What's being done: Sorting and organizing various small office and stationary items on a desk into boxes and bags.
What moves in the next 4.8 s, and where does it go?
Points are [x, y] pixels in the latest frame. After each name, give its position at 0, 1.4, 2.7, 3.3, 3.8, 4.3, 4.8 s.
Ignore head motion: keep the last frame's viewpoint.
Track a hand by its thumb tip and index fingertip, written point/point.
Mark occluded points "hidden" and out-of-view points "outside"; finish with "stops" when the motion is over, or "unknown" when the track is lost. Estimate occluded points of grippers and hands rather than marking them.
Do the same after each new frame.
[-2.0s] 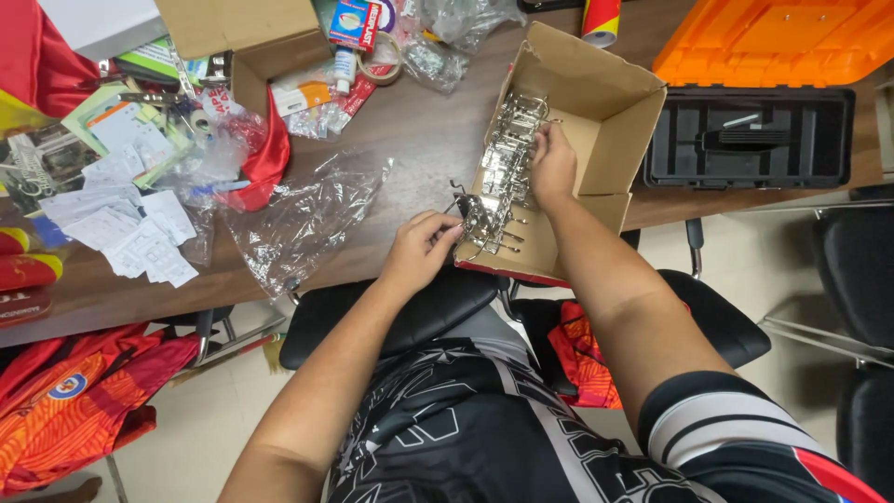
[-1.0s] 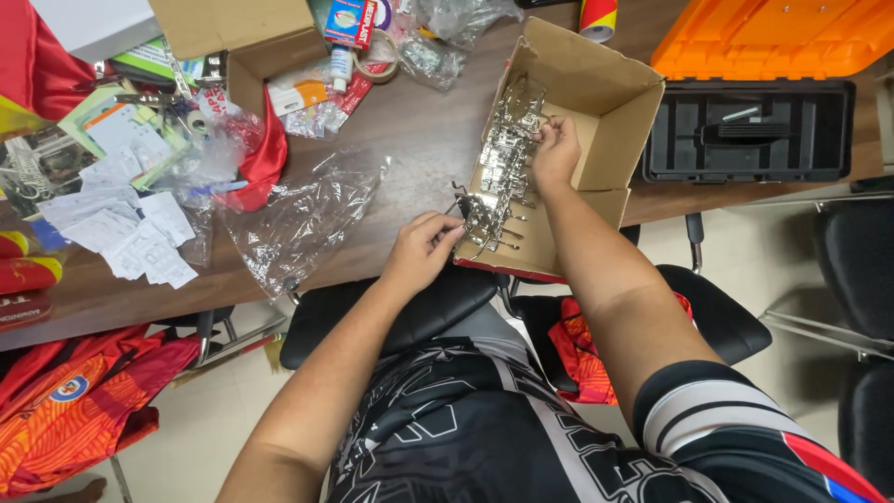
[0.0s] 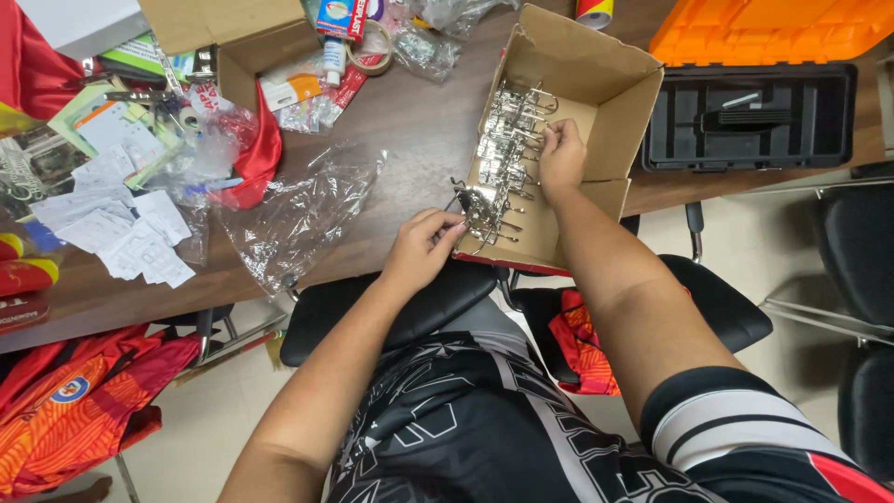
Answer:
metal lever arch binder mechanism: [520, 115] [513, 111] [512, 104] [505, 106] stops
left hand: [460, 228]/[462, 220] [484, 204]/[476, 202] [466, 201]/[460, 188] [468, 204]/[461, 190] stops
right hand: [549, 129]/[551, 132] [532, 186]/[535, 176] [533, 108]/[534, 102] [511, 111]/[510, 103] [522, 141]/[523, 137] [546, 144]/[555, 131] [527, 186]/[519, 186]

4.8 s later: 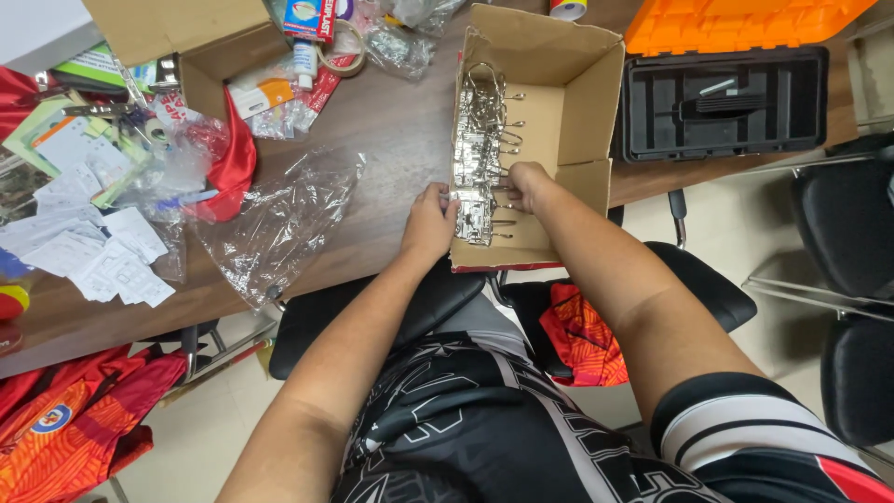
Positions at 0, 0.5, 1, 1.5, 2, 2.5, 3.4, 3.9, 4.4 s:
open red and brown cardboard box: [536, 140] [536, 140] [532, 141] [514, 139] [499, 142] [448, 156] [424, 141] stops
left hand: [457, 203]/[446, 190] [456, 203]/[445, 191] [452, 205]/[443, 193] [445, 210]/[435, 201] [433, 221]/[425, 210] [323, 269]/[323, 254] [278, 249]/[280, 234] [245, 238]/[248, 224] [242, 229]/[246, 214]
right hand: [509, 180]/[501, 181] [495, 169]/[511, 161] [491, 168]/[492, 175] [576, 123]/[602, 86] [558, 175]/[572, 140] [375, 193]/[362, 158] [271, 178]/[260, 165] [234, 91]/[250, 40] [266, 101]/[272, 50]

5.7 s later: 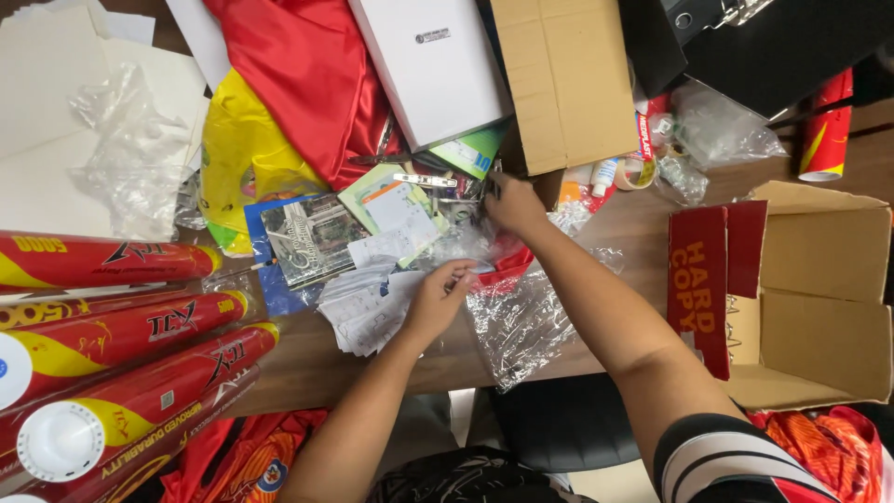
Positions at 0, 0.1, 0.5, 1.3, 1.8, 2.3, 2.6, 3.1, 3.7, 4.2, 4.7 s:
bunch of metal nail clippers: hidden hidden hidden [419, 269] [417, 277] [408, 271] [395, 276] [397, 274] [415, 264] [395, 282] [395, 287]
left hand: [471, 279]/[476, 265] [473, 274]/[478, 259] [470, 279]/[475, 265] [423, 259]/[436, 260] [417, 265]/[431, 261] [421, 266]/[427, 259] [403, 275]/[412, 272] [401, 270]/[413, 266] [428, 263]/[426, 252] [404, 278]/[406, 266] [405, 292]/[409, 280]
right hand: [487, 193]/[493, 169] [500, 196]/[499, 172] [515, 201]/[508, 185] [461, 244]/[457, 254] [472, 233]/[470, 246] [449, 248]/[452, 250] [472, 178]/[477, 166] [489, 179]/[493, 175] [438, 307]/[437, 288] [489, 194]/[480, 173] [500, 190]/[506, 182]

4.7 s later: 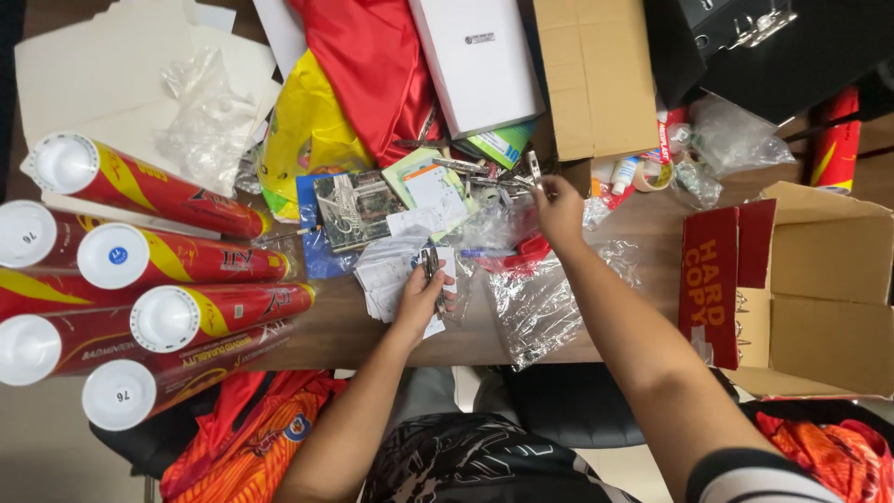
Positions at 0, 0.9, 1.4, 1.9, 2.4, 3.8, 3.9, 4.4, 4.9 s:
bunch of metal nail clippers: [432, 268] [473, 297] [448, 290] [427, 265] [424, 262] [425, 272] [433, 274] [509, 304] [591, 366]
silver nail clipper: hidden hidden hidden hidden hidden [441, 259] [451, 265] [566, 321] [691, 409]
left hand: [441, 273]/[444, 264] [481, 285]/[482, 282] [458, 292]/[456, 296] [434, 269]/[437, 255] [436, 268]/[435, 254] [439, 278]/[439, 268] [444, 279]/[445, 274] [523, 314]/[524, 310] [616, 389]/[602, 367]
right hand: [535, 187]/[541, 181] [505, 315]/[503, 296] [490, 221]/[488, 209] [494, 186]/[498, 166] [497, 181]/[498, 172] [442, 264]/[437, 255] [447, 272]/[446, 260] [576, 315]/[578, 310] [660, 399]/[660, 388]

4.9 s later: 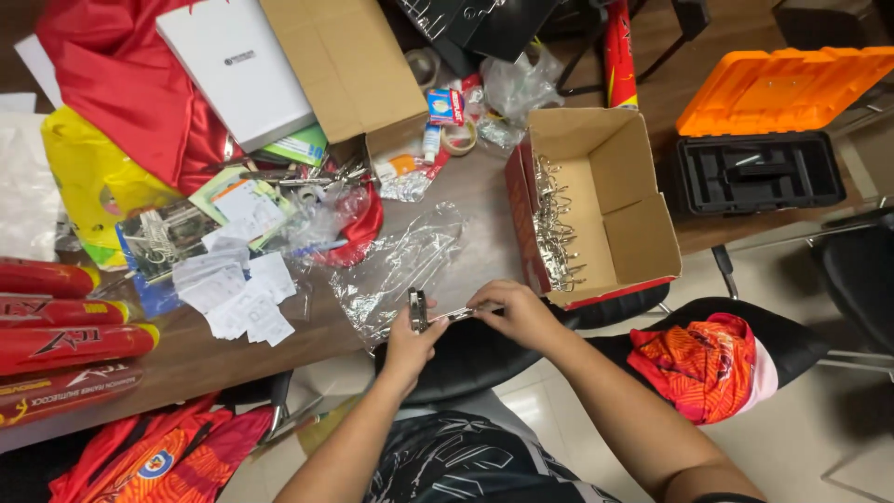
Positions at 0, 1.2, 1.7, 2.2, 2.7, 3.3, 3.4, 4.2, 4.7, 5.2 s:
bunch of metal nail clippers: [418, 310] [480, 211] [468, 224] [458, 242] [468, 242] [494, 209] [497, 208] [494, 217] [478, 238] [460, 251]
silver nail clipper: [462, 313] [536, 151] [508, 154] [493, 163] [498, 157] [498, 143] stops
silver nail clipper: hidden hidden hidden hidden hidden [515, 207] [518, 208] [524, 181] [506, 162] [498, 163]
left hand: [445, 322]/[433, 307] [513, 218]/[491, 211] [486, 227]/[473, 225] [485, 244]/[465, 239] [488, 241]/[480, 240] [510, 205]/[508, 201] [515, 203]/[514, 198] [517, 217]/[504, 209] [503, 239]/[490, 236] [484, 250]/[470, 247]
right hand: [477, 315]/[473, 305] [557, 157]/[552, 157] [531, 150]/[528, 151] [508, 161]/[507, 164] [515, 164]/[506, 154] [521, 203]/[515, 198] [527, 199]/[524, 196] [521, 198]/[520, 189] [524, 164]/[518, 165] [513, 165]/[505, 166]

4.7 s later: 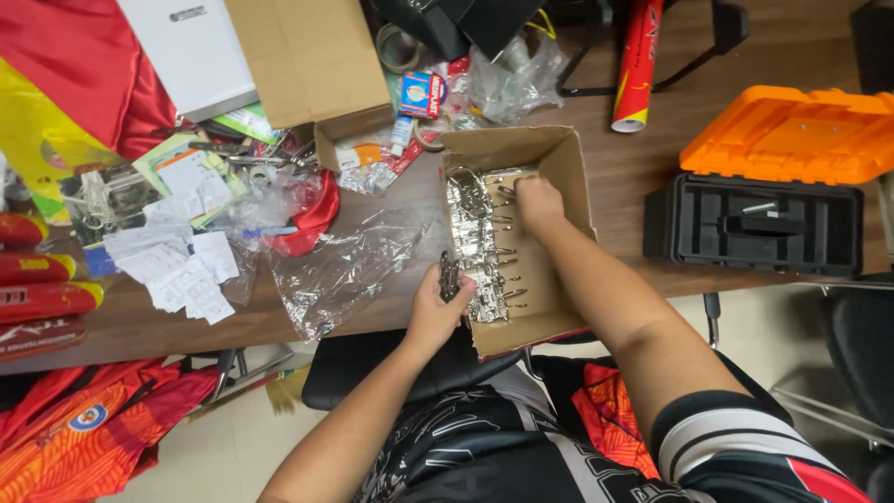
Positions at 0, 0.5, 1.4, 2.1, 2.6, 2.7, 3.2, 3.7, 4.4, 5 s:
bunch of metal nail clippers: [448, 277] [429, 283] [434, 283] [433, 287] [433, 292] [431, 294] [436, 295] [438, 294] stops
silver nail clipper: [510, 189] [503, 186] [507, 186] [507, 179] stops
left hand: [473, 284]/[463, 276] [453, 289]/[441, 280] [458, 289]/[447, 281] [456, 294]/[447, 285] [455, 300]/[445, 290] [455, 301]/[445, 293] [456, 303]/[448, 294] [459, 301]/[451, 294] stops
right hand: [528, 197]/[523, 195] [518, 193]/[510, 191] [503, 214]/[504, 190] [500, 210]/[502, 179] [498, 206]/[500, 192] [498, 206]/[495, 189] [500, 198]/[506, 174] [513, 198]/[515, 166] stops

